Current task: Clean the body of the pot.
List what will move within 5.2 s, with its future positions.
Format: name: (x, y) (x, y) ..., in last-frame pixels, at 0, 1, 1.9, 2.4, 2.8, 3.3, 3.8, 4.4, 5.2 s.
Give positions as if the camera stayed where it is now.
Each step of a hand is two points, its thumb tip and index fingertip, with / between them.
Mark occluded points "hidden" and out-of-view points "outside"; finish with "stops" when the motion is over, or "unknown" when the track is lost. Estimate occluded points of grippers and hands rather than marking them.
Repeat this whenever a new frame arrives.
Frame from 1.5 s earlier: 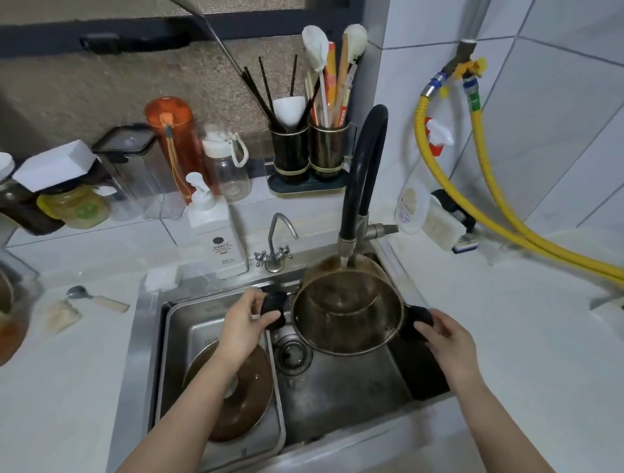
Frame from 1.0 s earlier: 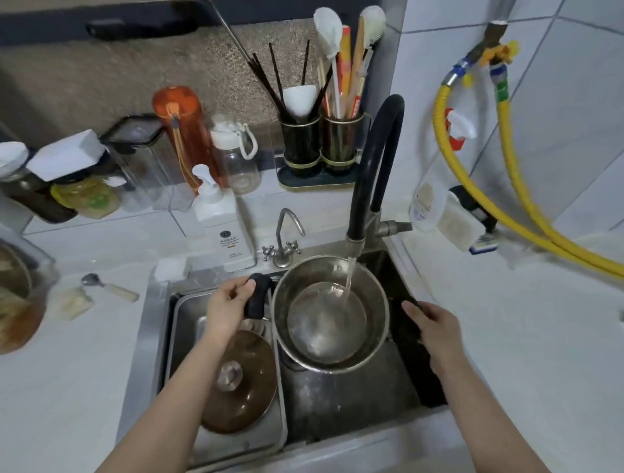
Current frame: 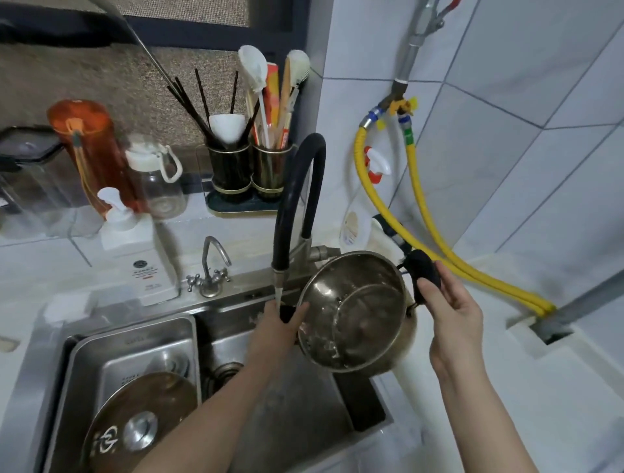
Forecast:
steel pot with two black handles: (357, 312) (279, 332) (255, 340) (252, 329) (269, 343) (266, 343) (277, 354) (283, 363) (304, 343)
left hand: (307, 303)/(287, 309) (187, 285)/(200, 308) (186, 332)/(188, 312) (176, 371)/(171, 352) (198, 342)/(196, 331) (230, 326)/(229, 310) (273, 307)/(270, 295) (284, 304)/(267, 295) (280, 298)/(270, 301)
right hand: (420, 281)/(436, 260) (355, 313)/(358, 305) (317, 331)/(321, 326) (317, 304)/(315, 294) (335, 329)/(331, 324) (293, 298)/(291, 284) (276, 307)/(266, 295) (274, 315)/(273, 300) (269, 331)/(269, 310)

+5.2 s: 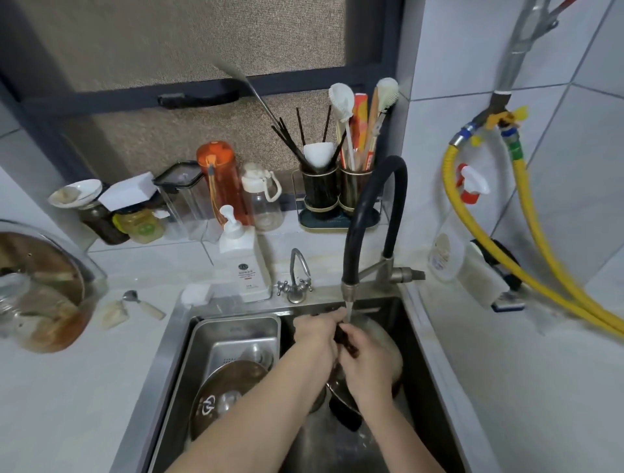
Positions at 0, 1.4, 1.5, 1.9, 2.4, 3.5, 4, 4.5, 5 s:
steel pot with two black handles: (371, 363) (331, 360) (328, 364) (327, 364) (330, 345) (365, 355) (362, 355) (352, 366) (342, 374)
left hand: (350, 312)/(341, 315) (294, 368)/(302, 342) (304, 361)/(309, 332) (292, 318)/(300, 328) (267, 317)/(289, 329) (372, 307)/(365, 322) (366, 298)/(364, 316) (369, 331)/(352, 326) (347, 343)/(356, 344)
right hand: (336, 342)/(338, 322) (325, 303)/(320, 301) (323, 310)/(319, 299) (320, 359)/(320, 325) (357, 318)/(353, 310) (402, 310)/(404, 300) (397, 291)/(398, 281) (373, 304)/(381, 288) (369, 340)/(364, 336)

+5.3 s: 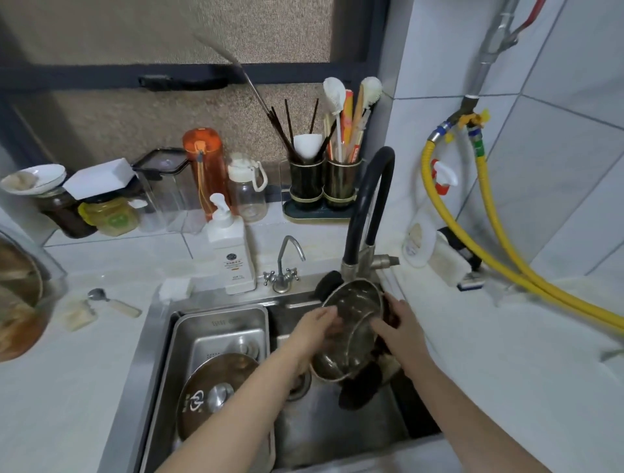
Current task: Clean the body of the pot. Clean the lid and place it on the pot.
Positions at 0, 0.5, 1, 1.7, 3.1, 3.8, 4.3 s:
steel pot with two black handles: (355, 334) (350, 387) (351, 342) (348, 343) (439, 364) (519, 406) (526, 406)
left hand: (336, 310)/(345, 316) (339, 323)/(338, 321) (314, 334)/(321, 327) (308, 335)/(315, 323) (398, 375)/(401, 338) (520, 391)/(534, 364) (533, 390)/(548, 363)
right hand: (367, 317)/(379, 292) (343, 368)/(341, 329) (334, 370)/(355, 310) (327, 364)/(353, 305) (508, 399)/(488, 382) outside outside

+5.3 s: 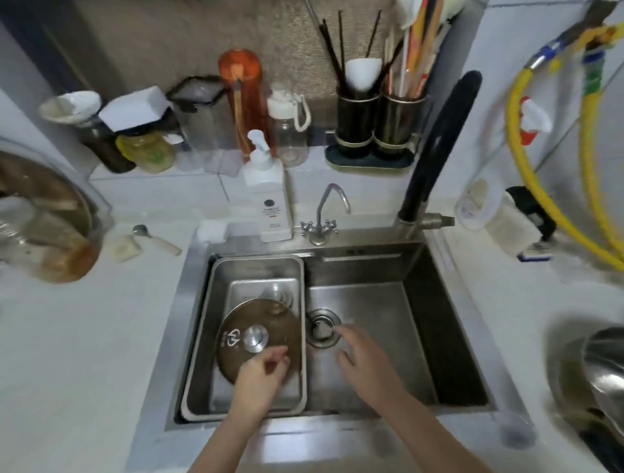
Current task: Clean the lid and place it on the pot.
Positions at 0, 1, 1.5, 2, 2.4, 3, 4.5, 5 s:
brown glass lid with metal knob: (257, 341) (247, 333) (302, 298) (391, 287) (398, 286) (401, 280) (406, 287) (376, 284)
left hand: (287, 360)/(289, 350) (221, 349)/(215, 331) (269, 308)/(266, 287) (359, 287)/(355, 272) (361, 278)/(358, 268) (365, 270)/(362, 260) (405, 306)/(414, 285) (326, 285)/(310, 268)
right hand: (337, 348)/(332, 325) (245, 337)/(238, 318) (308, 296)/(311, 271) (429, 238)/(430, 231) (451, 224)/(445, 229) (457, 223)/(447, 225) (414, 272)/(411, 266) (427, 272)/(417, 255)

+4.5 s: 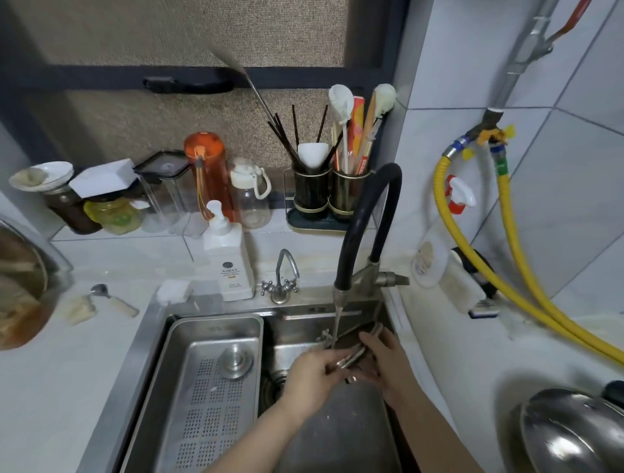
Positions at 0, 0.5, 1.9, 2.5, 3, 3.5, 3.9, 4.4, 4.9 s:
brown glass lid with metal knob: (353, 351) (325, 348) (330, 367) (333, 354) (331, 336) (323, 353) (347, 349) (351, 342) (333, 354)
left hand: (350, 372)/(358, 350) (276, 349)/(263, 331) (282, 358)/(281, 348) (290, 350)/(283, 346) (290, 333)/(281, 324) (303, 335)/(301, 327) (342, 325)/(339, 318) (328, 305)/(330, 298) (299, 316)/(301, 314)
right hand: (359, 335)/(358, 329) (370, 336)/(363, 317) (376, 355)/(374, 343) (351, 347)/(359, 328) (336, 364)/(339, 368) (339, 314)/(335, 311) (362, 309)/(358, 299) (384, 297)/(392, 277) (372, 309)/(372, 296)

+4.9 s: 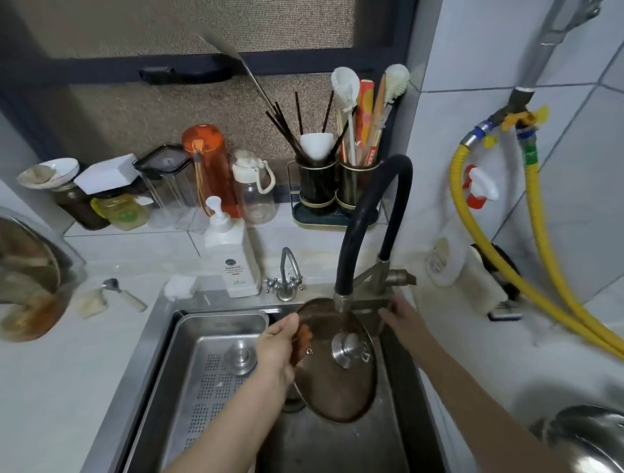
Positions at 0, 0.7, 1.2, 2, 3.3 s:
brown glass lid with metal knob: (334, 360) (319, 422) (306, 426) (415, 442) outside
left hand: (300, 318)/(302, 317) (269, 393)/(274, 392) (278, 432)/(286, 392) outside/(375, 386) outside/(567, 431)
right hand: (379, 312)/(380, 297) (319, 386)/(325, 370) (316, 390)/(324, 372) (411, 419)/(440, 384) outside

